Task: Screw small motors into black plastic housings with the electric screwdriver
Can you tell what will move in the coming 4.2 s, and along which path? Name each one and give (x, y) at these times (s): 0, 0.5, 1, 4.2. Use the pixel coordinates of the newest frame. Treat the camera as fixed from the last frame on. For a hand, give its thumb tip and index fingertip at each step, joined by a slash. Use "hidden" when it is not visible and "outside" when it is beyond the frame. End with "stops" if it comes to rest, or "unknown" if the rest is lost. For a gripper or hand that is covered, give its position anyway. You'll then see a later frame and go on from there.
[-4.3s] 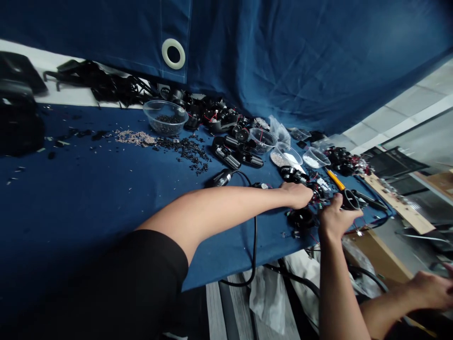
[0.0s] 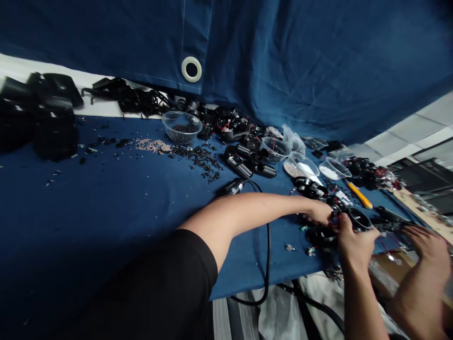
round black housing with shiny rim: (359, 220) (355, 225) (350, 227) (349, 221)
left hand: (329, 228)/(321, 225) (323, 223)/(323, 226) (325, 222)/(325, 221) (331, 215)/(327, 213)
right hand: (338, 216)/(362, 223) (332, 222)/(364, 230) (330, 226)/(335, 226) (328, 221)/(332, 219)

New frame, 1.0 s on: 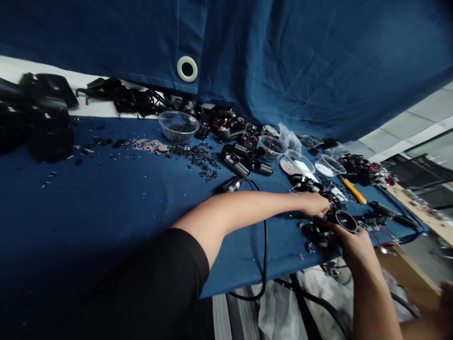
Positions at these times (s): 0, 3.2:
left hand: (320, 218)/(320, 217) (326, 211)/(323, 209)

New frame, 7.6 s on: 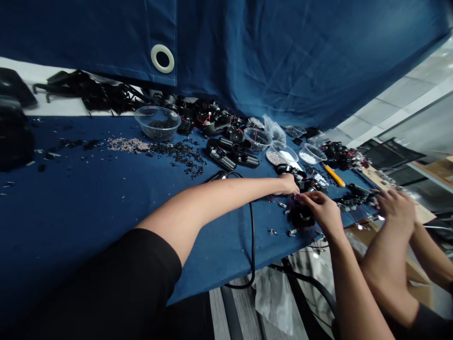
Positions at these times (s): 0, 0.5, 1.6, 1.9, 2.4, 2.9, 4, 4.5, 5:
small motor in round black housing with red wires: hidden hidden hidden (255, 192) (264, 188) (254, 142) (110, 200) stops
right hand: (300, 195)/(303, 198) (297, 197)/(297, 199) (301, 195)/(303, 193) (272, 192)/(272, 186) (269, 183)/(270, 183) (239, 154)/(240, 120) unknown

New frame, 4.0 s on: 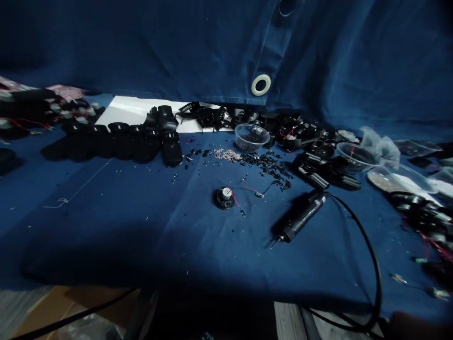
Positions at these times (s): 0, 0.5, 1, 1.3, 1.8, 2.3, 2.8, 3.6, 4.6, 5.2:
small motor in round black housing with red wires: (224, 197) (224, 197) (224, 197) (224, 197) (224, 197) (224, 197) (224, 197) (228, 196) (233, 191) (233, 193)

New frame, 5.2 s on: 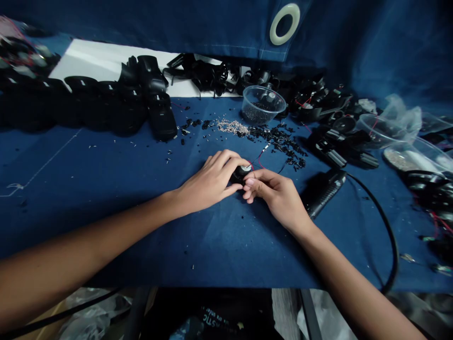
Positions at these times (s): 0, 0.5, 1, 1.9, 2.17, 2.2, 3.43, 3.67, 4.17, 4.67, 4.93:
black corded electric screwdriver: (322, 195) (322, 195) (322, 195) (322, 195) (322, 195) (322, 195) (381, 167) (350, 166) (329, 168) (324, 168) (320, 168)
left hand: (241, 186)/(250, 168) (236, 184)/(251, 166) (234, 184)/(251, 166) (233, 182)/(254, 165) (223, 129)/(229, 124) (222, 127)/(226, 124) (252, 141)/(252, 145) (263, 156)/(261, 159) (272, 171)/(265, 172) (272, 173)/(264, 173) (269, 175)/(262, 174)
right hand: (249, 179)/(247, 182) (248, 177)/(246, 178) (248, 179)/(244, 179) (247, 190)/(239, 183) (314, 186)/(308, 172) (327, 184)/(325, 172) (403, 152)/(388, 155) (364, 151)/(349, 159) (346, 155)/(330, 164) (343, 155)/(328, 169) (337, 156)/(319, 168)

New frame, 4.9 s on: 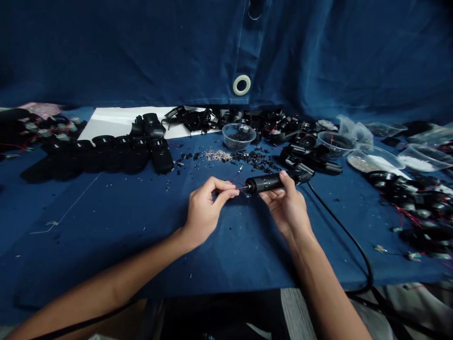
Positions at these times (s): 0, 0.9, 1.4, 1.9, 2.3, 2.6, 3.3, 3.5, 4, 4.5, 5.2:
black corded electric screwdriver: (274, 181) (283, 198) (287, 206) (291, 201) (291, 201) (291, 201) (291, 201) (291, 201) (291, 201) (291, 201) (285, 205)
left hand: (235, 190)/(231, 191) (245, 168)/(244, 164) (232, 182)/(237, 184) (241, 191)/(248, 187) (236, 196)/(238, 196) (233, 190)/(237, 195) (236, 205)/(237, 187) (236, 200)/(237, 189) (234, 205)/(233, 198) (233, 194)/(234, 194) (233, 194)/(233, 194)

